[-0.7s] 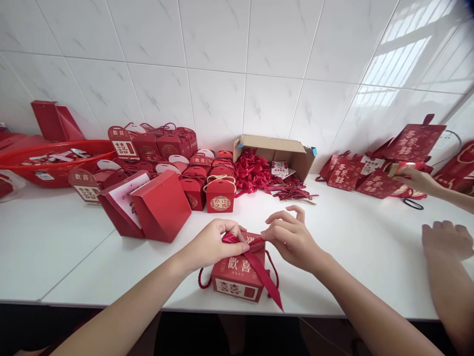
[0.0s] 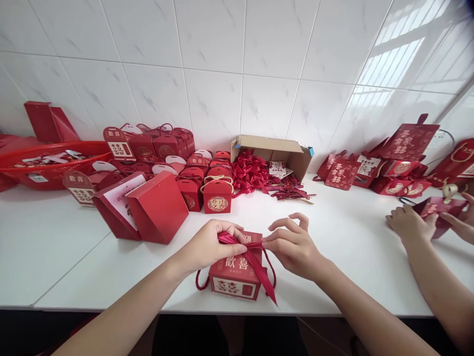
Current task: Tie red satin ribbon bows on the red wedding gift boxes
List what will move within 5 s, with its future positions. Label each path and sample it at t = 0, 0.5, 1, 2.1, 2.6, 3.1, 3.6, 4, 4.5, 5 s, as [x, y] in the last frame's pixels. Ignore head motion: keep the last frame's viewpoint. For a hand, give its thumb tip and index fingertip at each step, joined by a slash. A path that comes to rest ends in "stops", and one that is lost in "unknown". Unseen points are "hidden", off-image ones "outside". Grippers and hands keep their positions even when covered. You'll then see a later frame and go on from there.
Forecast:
red gift box with cord handles: [236, 268] [235, 267] [236, 266] [463, 234] stops
red satin ribbon: [248, 249] [247, 248] [248, 250] hidden hidden hidden outside stops
left hand: [248, 249]/[246, 246] [250, 241]/[246, 243] [249, 249]/[242, 246] [197, 267]/[195, 251] [205, 266]/[207, 243] [242, 252]/[239, 228] [259, 239]/[254, 219] unknown
right hand: [271, 239]/[268, 248] [269, 240]/[270, 247] [270, 238]/[272, 248] [336, 274]/[344, 260] [292, 248]/[305, 232] [270, 229]/[278, 212] [281, 210]/[285, 201] [281, 207]/[291, 194] [307, 203]/[307, 190] [308, 196]/[312, 194]

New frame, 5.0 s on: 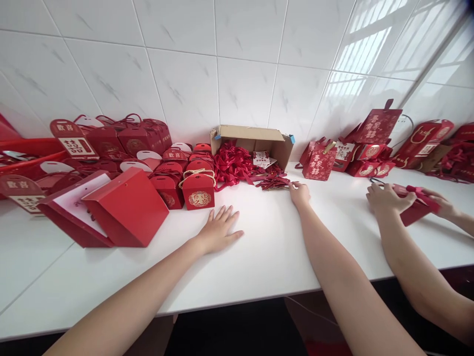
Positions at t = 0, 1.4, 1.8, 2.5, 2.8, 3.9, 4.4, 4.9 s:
plain red tapered gift box: [129, 208] [129, 208] [131, 207] [215, 255] [228, 274] [272, 230] [269, 221] [264, 226]
dark red handle strap: [287, 185] [260, 191] [261, 214] outside outside [288, 221] [280, 219] [276, 233]
gold handle strap: hidden [283, 188] [274, 210] stops
right hand: [290, 184]/[294, 182] [266, 188]/[265, 189] [269, 212]/[266, 213] [271, 303]/[266, 309] [247, 277]/[240, 278] [291, 206]/[289, 205] [389, 173]/[369, 170] [435, 164]/[405, 172]

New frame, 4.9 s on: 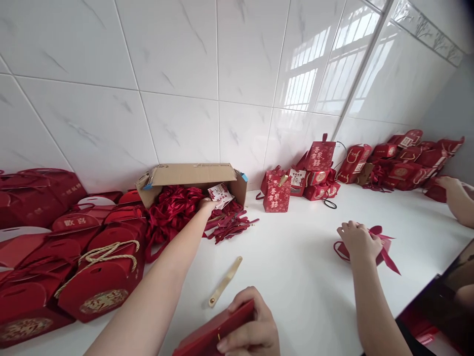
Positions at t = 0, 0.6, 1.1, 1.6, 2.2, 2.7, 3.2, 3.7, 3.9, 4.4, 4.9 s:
plain red tapered gift box: [211, 333] outside outside outside outside outside outside outside outside outside outside
white printed card with red characters: [219, 196] [104, 292] outside outside outside outside outside outside outside outside outside
left hand: [219, 196]/[217, 196] outside outside outside outside outside outside outside outside outside outside
right hand: [376, 226]/[353, 234] outside outside outside outside outside outside outside outside outside outside

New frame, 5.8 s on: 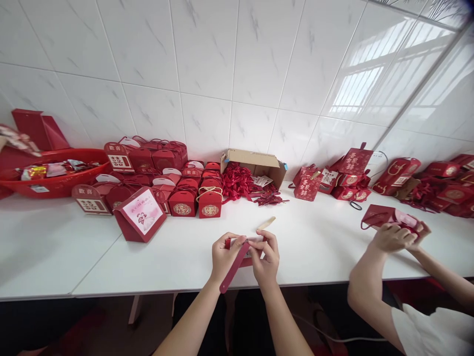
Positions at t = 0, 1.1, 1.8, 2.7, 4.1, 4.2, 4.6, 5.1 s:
plain red tapered gift box: [244, 256] [246, 257] [256, 256] [267, 280] outside [299, 355] [293, 322] [288, 288]
dark red handle strap: [234, 267] [258, 273] [225, 253] [236, 303] outside outside [264, 346] [261, 304]
white printed card with red characters: [249, 246] [247, 251] [254, 262] [262, 288] outside outside [286, 327] [280, 295]
left hand: [245, 236]/[243, 242] [240, 241]/[243, 249] [241, 246]/[224, 220] [229, 296]/[237, 279] outside outside/[270, 354] [268, 338]/[273, 329] [264, 298]/[264, 293]
right hand: [253, 245]/[249, 245] [253, 245]/[262, 237] [249, 276]/[262, 271] [257, 309]/[274, 305] outside outside [277, 350]/[291, 344] [270, 313]/[280, 305]

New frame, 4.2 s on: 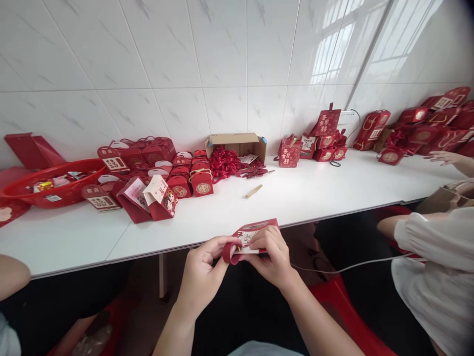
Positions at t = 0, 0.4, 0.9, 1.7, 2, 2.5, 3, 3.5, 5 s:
plain red tapered gift box: [255, 237] [255, 229] [255, 216] [244, 215] [243, 215] [240, 231] [234, 233] [235, 228] [300, 161]
dark red handle strap: [230, 253] [236, 241] [235, 225] [229, 233] [228, 235] [229, 235] [232, 233] [233, 225] hidden
white printed card with red characters: [249, 242] [250, 231] [249, 218] [239, 214] [238, 217] [240, 223] [234, 224] [235, 217] [300, 152]
left hand: [236, 250]/[239, 243] [239, 237]/[243, 234] [239, 222]/[240, 221] [223, 237]/[229, 222] [225, 237]/[229, 220] [224, 232]/[230, 227] [224, 231]/[228, 222] [225, 225]/[228, 216] [195, 224]/[189, 217]
right hand: [240, 256]/[251, 250] [243, 240]/[254, 238] [240, 226]/[249, 223] [238, 226]/[244, 229] [238, 228]/[244, 229] [232, 231]/[236, 221] [236, 231]/[234, 227] [240, 223]/[237, 222] [249, 194]/[242, 195]

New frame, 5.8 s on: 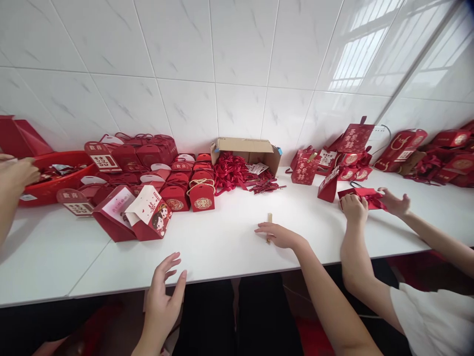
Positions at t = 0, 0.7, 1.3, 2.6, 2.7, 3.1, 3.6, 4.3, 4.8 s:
gold handle strap: [270, 226] [272, 234] [269, 282] [244, 339] [251, 349] [249, 280] [228, 256] [229, 262] [222, 264]
gift box with cartoon wedding couple: [150, 213] [150, 213] [150, 213] [145, 215] [160, 223] [217, 253] [232, 269] [234, 267] [238, 270]
left hand: [184, 271]/[176, 255] [185, 279]/[177, 261] [219, 283]/[225, 271] [158, 230]/[120, 224] unknown
right hand: [271, 237]/[255, 232] [272, 245]/[260, 246] [256, 279]/[255, 276] [248, 334]/[250, 325] [258, 336]/[261, 327] [250, 276]/[247, 275] [231, 262]/[228, 260] [232, 257]/[241, 251] [243, 260]/[252, 260]

